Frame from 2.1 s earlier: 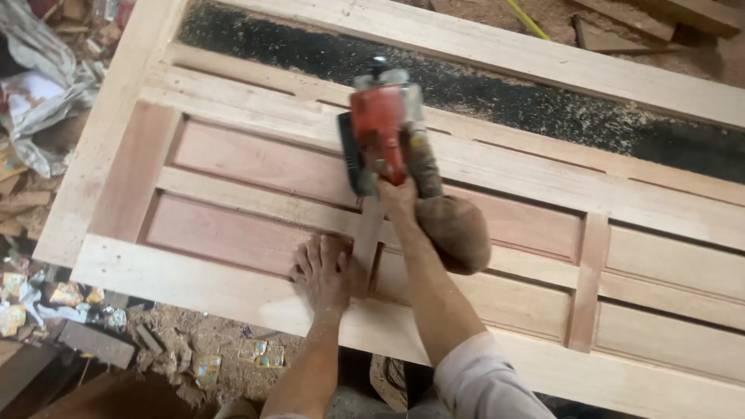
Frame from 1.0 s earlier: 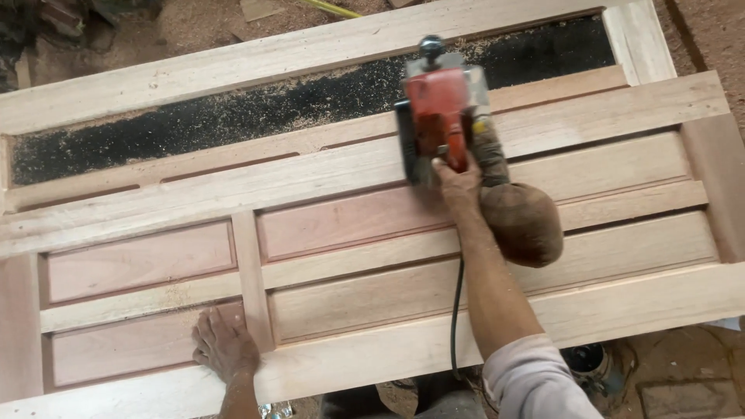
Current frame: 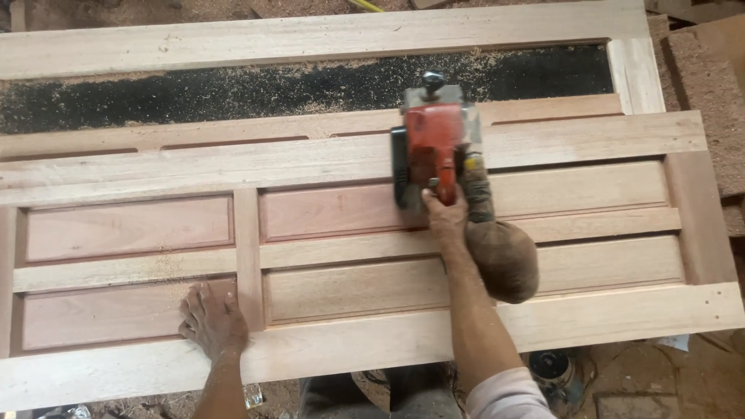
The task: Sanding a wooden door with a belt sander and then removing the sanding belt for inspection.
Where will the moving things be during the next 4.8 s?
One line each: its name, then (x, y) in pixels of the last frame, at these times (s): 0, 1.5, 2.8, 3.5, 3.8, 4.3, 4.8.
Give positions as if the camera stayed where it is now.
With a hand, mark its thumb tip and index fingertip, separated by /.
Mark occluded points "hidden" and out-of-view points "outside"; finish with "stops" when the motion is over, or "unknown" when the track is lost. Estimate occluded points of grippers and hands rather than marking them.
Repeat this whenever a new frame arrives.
red belt sander with dust bag: (438, 144) (536, 139) (75, 180) (12, 197) (129, 176) (257, 179) (168, 178)
left hand: (228, 291)/(204, 283) (226, 296)/(207, 287) (61, 331)/(36, 336) (55, 326)/(31, 335) (59, 328)/(30, 338) (55, 331)/(27, 341) (59, 330)/(34, 337)
right hand: (426, 190)/(436, 188) (543, 160)/(552, 166) (106, 223)/(120, 217) (46, 245)/(55, 234) (142, 229)/(163, 218) (252, 214)/(267, 210) (179, 221)/(190, 218)

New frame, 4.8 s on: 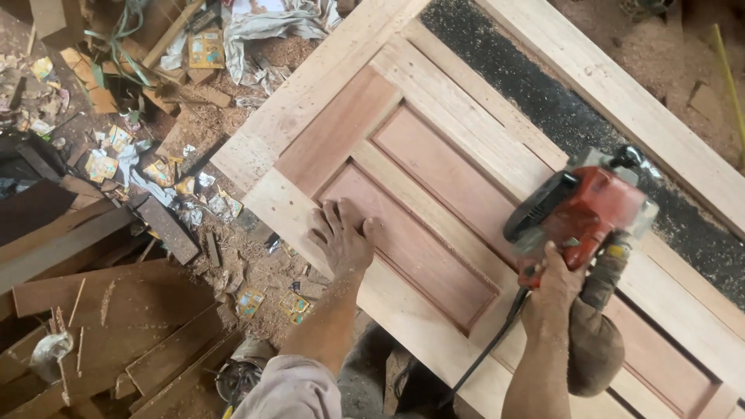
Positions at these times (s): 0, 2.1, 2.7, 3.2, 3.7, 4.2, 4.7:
red belt sander with dust bag: (587, 214) outside outside outside outside (721, 341) (555, 196)
left hand: (370, 220)/(339, 202) (511, 344)/(502, 326) outside/(665, 397) outside/(675, 408) outside/(663, 402) (427, 280)/(401, 264) (423, 278)/(394, 256)
right hand: (551, 243)/(561, 250) (709, 385)/(718, 385) outside outside outside (675, 361)/(685, 366) (528, 234)/(540, 238)

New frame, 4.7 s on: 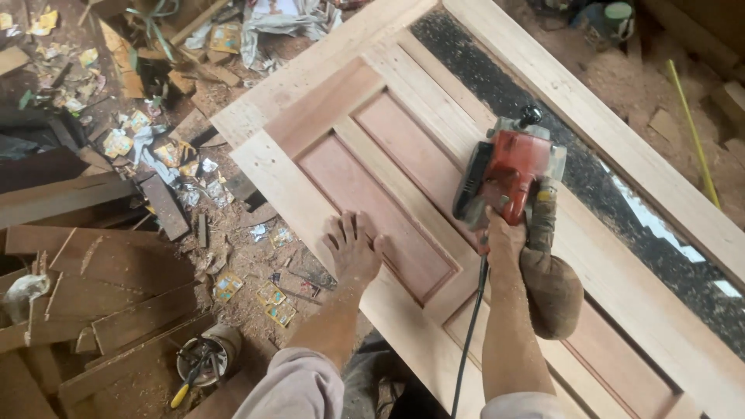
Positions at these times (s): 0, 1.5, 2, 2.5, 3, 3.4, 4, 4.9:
red belt sander with dust bag: (514, 172) (725, 379) outside outside outside outside outside outside
left hand: (383, 236)/(360, 215) (509, 345)/(507, 318) outside/(633, 407) outside/(644, 417) outside/(635, 413) outside/(647, 401) outside/(651, 408) outside/(658, 414)
right hand: (488, 209)/(500, 214) (682, 400)/(687, 400) outside outside outside outside outside outside

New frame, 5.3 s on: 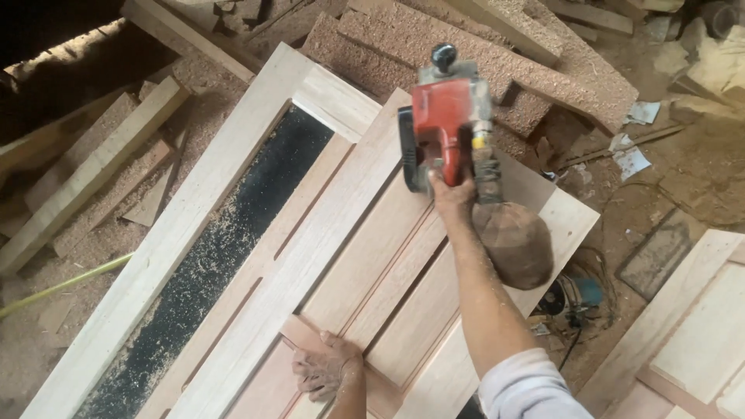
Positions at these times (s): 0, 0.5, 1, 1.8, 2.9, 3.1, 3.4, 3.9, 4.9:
red belt sander with dust bag: (445, 121) (380, 121) (511, 178) (493, 174) (421, 276) (378, 328) outside outside (461, 221)
left hand: (319, 335)/(297, 354) (321, 333)/(298, 357) (322, 335)/(298, 358) (322, 335)/(296, 355) (312, 391)/(297, 376) outside outside outside outside
right hand: (432, 172)/(450, 162) (378, 175)/(392, 161) (491, 231)/(508, 224) (477, 223)/(490, 217) (435, 328)/(443, 309) (399, 378)/(407, 353) outside/(368, 414) outside (485, 248)/(488, 226)

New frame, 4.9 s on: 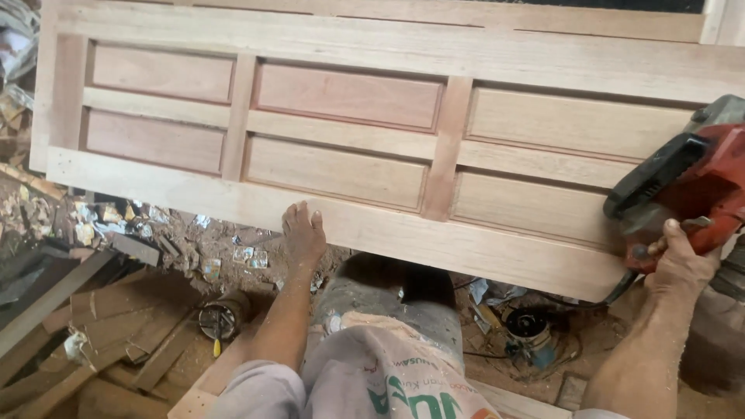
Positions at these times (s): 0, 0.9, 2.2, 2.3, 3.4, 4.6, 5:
red belt sander with dust bag: (696, 186) (434, 179) (466, 71) (461, 79) (436, 133) (415, 145) (300, 129)
left hand: (316, 213)/(303, 203) (425, 202)/(403, 158) (337, 255)/(318, 239) (340, 256)/(323, 240) (435, 163)/(409, 122) (276, 231)/(261, 221) (245, 330)/(229, 326)
right hand: (671, 223)/(703, 215) (458, 241)/(466, 231) (476, 104)/(488, 104) (474, 125)/(485, 125) (466, 201)/(476, 191) (424, 200)/(436, 205) (314, 179)/(326, 180)

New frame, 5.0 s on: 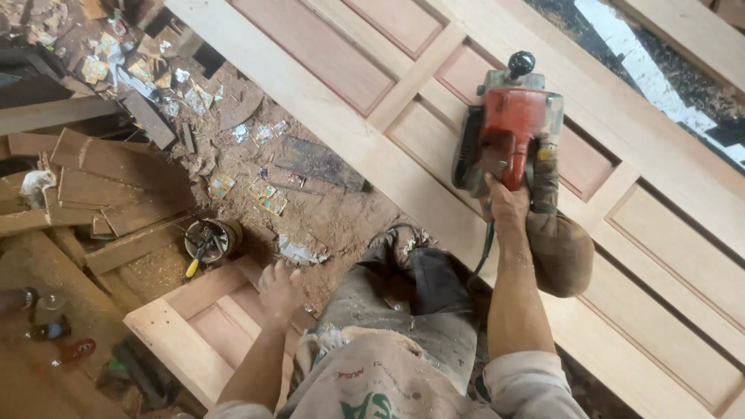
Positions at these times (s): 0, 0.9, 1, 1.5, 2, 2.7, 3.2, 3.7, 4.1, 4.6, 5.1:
red belt sander with dust bag: (512, 128) (518, 134) (547, 154) (602, 226) (528, 157) (389, 23) outside outside outside outside outside
left hand: (298, 271)/(280, 259) (279, 281)/(279, 290) (282, 269)/(279, 267) (262, 293)/(261, 299) (267, 278)/(271, 278) (255, 261)/(253, 267) (255, 259)/(252, 265) (187, 173)/(185, 185) (120, 71)/(123, 81) outside (77, 162)/(80, 181)
right hand: (488, 178)/(498, 185) (490, 174)/(497, 175) (514, 196)/(520, 206) (566, 248)/(587, 251) (494, 196)/(504, 202) (379, 79)/(389, 89) (331, 39)/(352, 45) outside outside (211, 21)/(222, 17) outside

